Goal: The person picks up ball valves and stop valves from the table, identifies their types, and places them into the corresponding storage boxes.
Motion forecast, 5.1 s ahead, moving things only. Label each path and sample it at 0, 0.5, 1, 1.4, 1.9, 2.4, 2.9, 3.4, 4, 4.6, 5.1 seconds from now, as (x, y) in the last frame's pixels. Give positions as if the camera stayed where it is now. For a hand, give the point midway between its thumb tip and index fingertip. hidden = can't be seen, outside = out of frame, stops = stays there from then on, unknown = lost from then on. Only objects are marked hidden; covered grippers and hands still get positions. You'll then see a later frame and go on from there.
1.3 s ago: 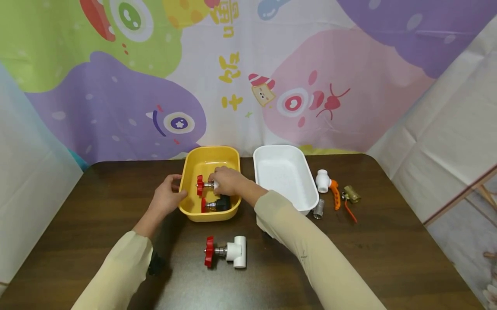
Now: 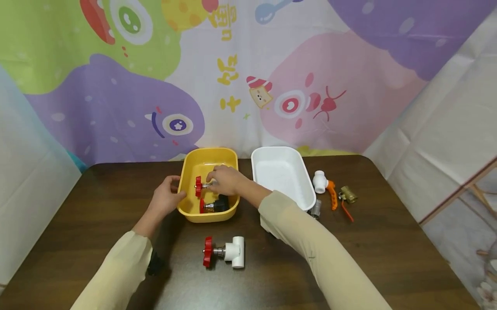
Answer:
left hand: (184, 183) (184, 184) (182, 183) (181, 183) (180, 183) (181, 183) (180, 183) (179, 183) (187, 185) (209, 198) (227, 222)
right hand: (208, 184) (210, 180) (216, 174) (227, 170) (246, 168) (273, 163) (291, 163) (297, 165) stops

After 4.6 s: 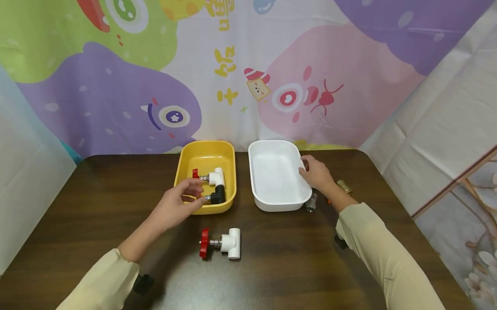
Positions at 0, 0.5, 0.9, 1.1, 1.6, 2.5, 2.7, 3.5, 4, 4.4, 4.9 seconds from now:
white stop valve with red handwheel: (222, 243) (222, 243) (222, 243) (223, 243) (222, 243) (222, 239) (220, 232) (208, 198) (204, 181) (200, 171) (199, 160)
left hand: (206, 191) (223, 215) (224, 231) (223, 236) (221, 238) (224, 235) (222, 229) (212, 197) (208, 182) (204, 171) (203, 162)

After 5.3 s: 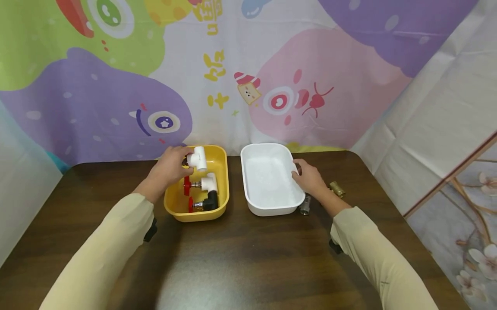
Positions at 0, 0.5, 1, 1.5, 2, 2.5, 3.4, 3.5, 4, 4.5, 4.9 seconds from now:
white stop valve with red handwheel: (189, 160) (190, 161) (192, 162) (194, 163) (194, 163) (195, 165) stops

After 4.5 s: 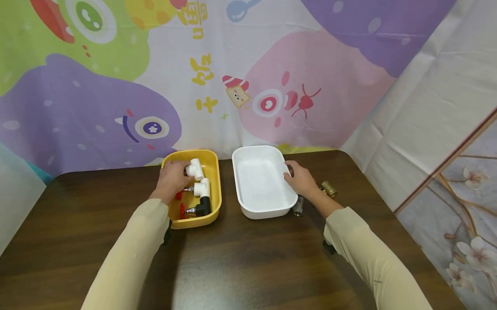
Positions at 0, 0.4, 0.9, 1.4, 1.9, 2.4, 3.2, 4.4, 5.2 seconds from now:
left hand: (192, 171) (192, 172) (192, 174) (190, 177) (191, 176) (198, 164) (216, 166) (235, 172) (236, 175)

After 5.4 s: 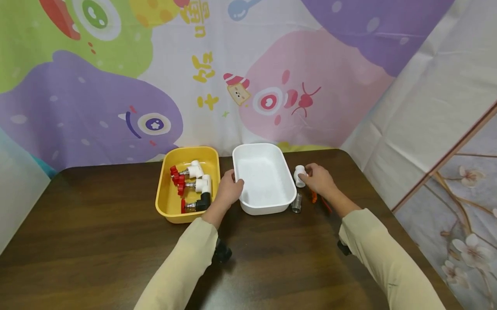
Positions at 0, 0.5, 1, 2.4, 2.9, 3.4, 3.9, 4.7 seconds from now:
white ball valve with orange lever: (301, 177) (301, 176) (301, 175) (304, 170) (304, 164) (302, 159) (297, 154) (286, 151)
right hand: (298, 170) (297, 172) (296, 175) (299, 172) (298, 166) (297, 162) (291, 160) (281, 156)

